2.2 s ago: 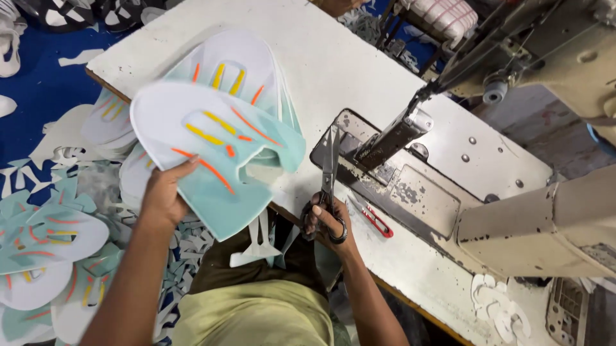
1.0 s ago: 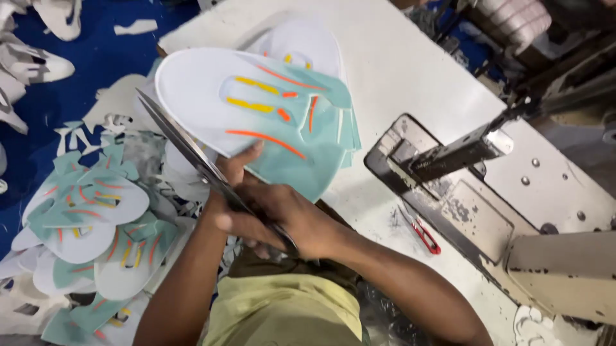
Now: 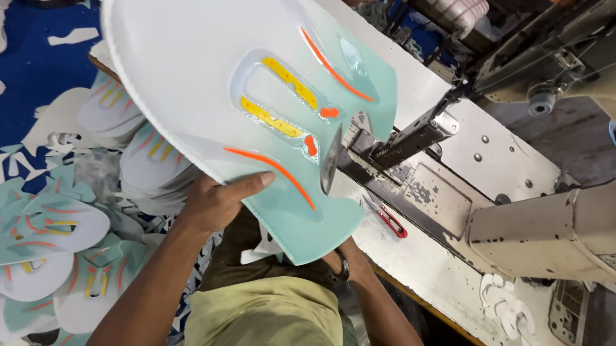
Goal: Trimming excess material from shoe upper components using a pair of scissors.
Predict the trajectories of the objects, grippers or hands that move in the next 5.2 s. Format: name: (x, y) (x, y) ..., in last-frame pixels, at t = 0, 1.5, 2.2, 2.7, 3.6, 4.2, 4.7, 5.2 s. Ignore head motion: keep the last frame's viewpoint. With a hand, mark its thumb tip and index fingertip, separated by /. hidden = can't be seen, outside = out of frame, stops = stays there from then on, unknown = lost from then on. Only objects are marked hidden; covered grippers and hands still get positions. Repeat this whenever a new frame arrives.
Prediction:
large black-handled scissors: (329, 178) (327, 202) (328, 209) (324, 206) (324, 212) (328, 214) (328, 215) (328, 175)
white and mint shoe upper: (274, 101) (304, 130) (318, 135) (316, 135) (321, 153) (323, 165) (322, 183) (325, 176)
left hand: (265, 179)/(270, 163) (266, 187)/(274, 157) (276, 172)/(283, 140) (274, 166)/(277, 136) (280, 170)/(286, 146) (284, 185)/(292, 160) (295, 169)/(301, 155) (296, 167)/(300, 149)
right hand: (313, 249)/(316, 223) (315, 232)/(318, 222) (319, 246)/(311, 226) (313, 243)/(310, 240) (313, 242)/(309, 240) (314, 236)/(312, 235) (320, 248)/(306, 218) (310, 229)/(308, 195)

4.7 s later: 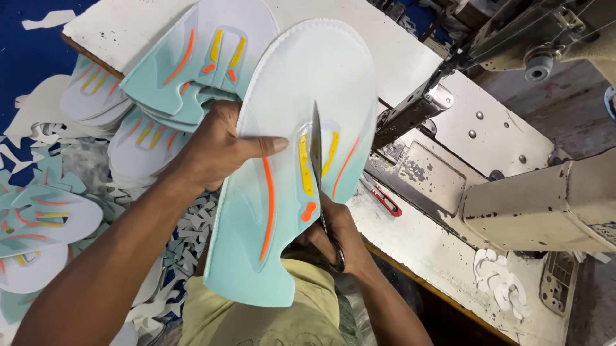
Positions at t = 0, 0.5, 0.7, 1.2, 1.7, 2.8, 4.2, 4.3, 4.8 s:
large black-handled scissors: (319, 192) (317, 151) (310, 161) (312, 137) (313, 135) (315, 151) (300, 145) (303, 140) (303, 141)
white and mint shoe upper: (310, 159) (313, 151) (310, 156) (322, 152) (326, 145) (326, 153) (305, 131) (301, 122) (300, 124)
left hand: (282, 144)/(288, 130) (283, 143)/(287, 124) (278, 146)/(280, 120) (281, 149)/(276, 116) (274, 158)/(259, 110) (258, 158)/(260, 136) (268, 156)/(259, 128) (270, 156)/(257, 130) (262, 142)/(250, 113)
right hand: (310, 224)/(297, 196) (300, 206)/(297, 173) (296, 210)/(300, 175) (302, 210)/(301, 188) (286, 206)/(281, 202) (285, 216)/(280, 221) (311, 231)/(306, 216) (310, 231)/(307, 214) (302, 221)/(298, 198)

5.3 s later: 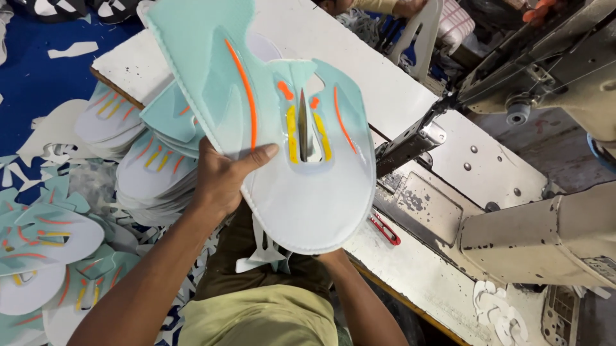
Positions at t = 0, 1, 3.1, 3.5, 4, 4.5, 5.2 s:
large black-handled scissors: (304, 144) (307, 148) (316, 193) (324, 235) (290, 216) (302, 180) (311, 166)
white and mint shoe upper: (305, 135) (309, 139) outside (14, 254) stops
white and mint shoe upper: (173, 113) (173, 113) (173, 113) (238, 91) (254, 75) (244, 84) (255, 105)
left hand: (273, 154)/(263, 129) (277, 151)/(268, 122) (57, 200)/(42, 163) (222, 97)/(189, 81) (212, 92)/(195, 70) (227, 139)/(221, 113) (245, 165)/(244, 151)
right hand: (296, 232)/(301, 206) (339, 186)/(327, 177) (307, 214)/(309, 218) (316, 253)/(315, 254) (283, 246)/(283, 234) (291, 234)/(287, 223) (313, 224)/(305, 222)

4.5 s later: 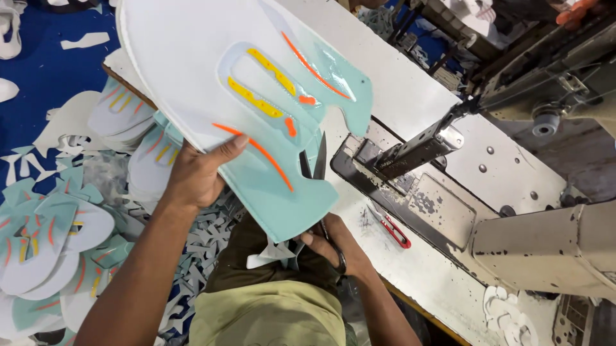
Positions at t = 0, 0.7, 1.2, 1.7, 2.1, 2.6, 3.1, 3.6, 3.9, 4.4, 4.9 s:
large black-handled scissors: (317, 183) (324, 163) (322, 171) (322, 190) (320, 196) (320, 203) (320, 204) (319, 203) (317, 207) (322, 195) (319, 187)
white and mint shoe upper: (262, 86) (273, 108) (276, 111) (297, 119) (302, 125) (309, 134) (314, 149) (313, 156) (308, 164) (316, 177) (316, 196)
left hand: (242, 141)/(236, 113) (259, 167)/(259, 152) (260, 168)/(262, 156) (258, 162)/(261, 130) (258, 157)/(262, 134) (266, 155)/(266, 128) (268, 165)/(275, 132) (268, 173)/(277, 142) (272, 160)/(275, 145) (284, 171)/(289, 158) (290, 177)/(294, 150)
right hand: (304, 238)/(300, 225) (325, 223)/(316, 220) (328, 212)/(320, 216) (312, 227)/(314, 223) (310, 236)/(311, 230) (309, 240)/(312, 238) (308, 238)/(310, 236) (308, 232)/(306, 230) (304, 240)/(305, 236) (313, 244)/(303, 218) (301, 232)/(296, 207)

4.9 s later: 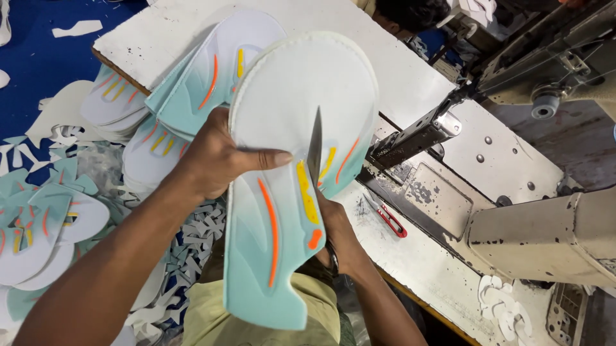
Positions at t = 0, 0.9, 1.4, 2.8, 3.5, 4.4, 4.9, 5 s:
large black-handled scissors: (315, 173) (314, 136) (310, 140) (300, 153) (304, 148) (318, 145) (315, 149) (314, 149)
white and mint shoe upper: (310, 178) (330, 153) (325, 147) (305, 141) (287, 129) (297, 131) (305, 144) (305, 144)
left hand: (284, 160)/(288, 133) (279, 164)/(266, 120) (254, 166)/(250, 137) (265, 182)/(261, 139) (258, 145)/(248, 117) (273, 142)/(264, 126) (278, 156)/(264, 131) (276, 157)/(264, 129)
right hand: (297, 218)/(291, 194) (294, 205)/(293, 199) (287, 209)/(286, 218) (311, 226)/(308, 209) (318, 222)/(311, 212) (326, 216)/(318, 208) (336, 212)/(328, 202) (335, 211)/(328, 201)

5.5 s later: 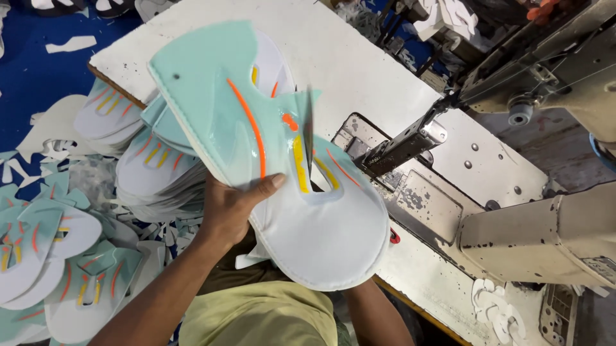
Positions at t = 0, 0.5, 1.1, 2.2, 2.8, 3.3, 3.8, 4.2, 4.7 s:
large black-handled scissors: (309, 159) (313, 176) (313, 171) (322, 211) (320, 223) (290, 204) (312, 176) (318, 174) (308, 184)
white and mint shoe upper: (309, 168) (310, 181) (285, 202) outside (74, 256) stops
white and mint shoe upper: (265, 75) (265, 75) (265, 75) (265, 75) (215, 79) (162, 115) (236, 93) (238, 102) (248, 117)
left hand: (279, 182)/(262, 148) (277, 196)/(267, 163) (246, 190)/(249, 137) (67, 181)/(46, 158) (215, 97)/(181, 73) (202, 173)/(204, 147) (239, 164)/(243, 148) (246, 173)/(250, 161) (244, 181)/(250, 165)
right hand: (339, 213)/(329, 199) (340, 212)/(329, 197) (340, 228)/(330, 213) (310, 247)/(310, 230) (310, 257)/(309, 243) (286, 239)/(277, 214) (301, 247)/(299, 222) (318, 236)/(312, 227) (298, 223)/(297, 198)

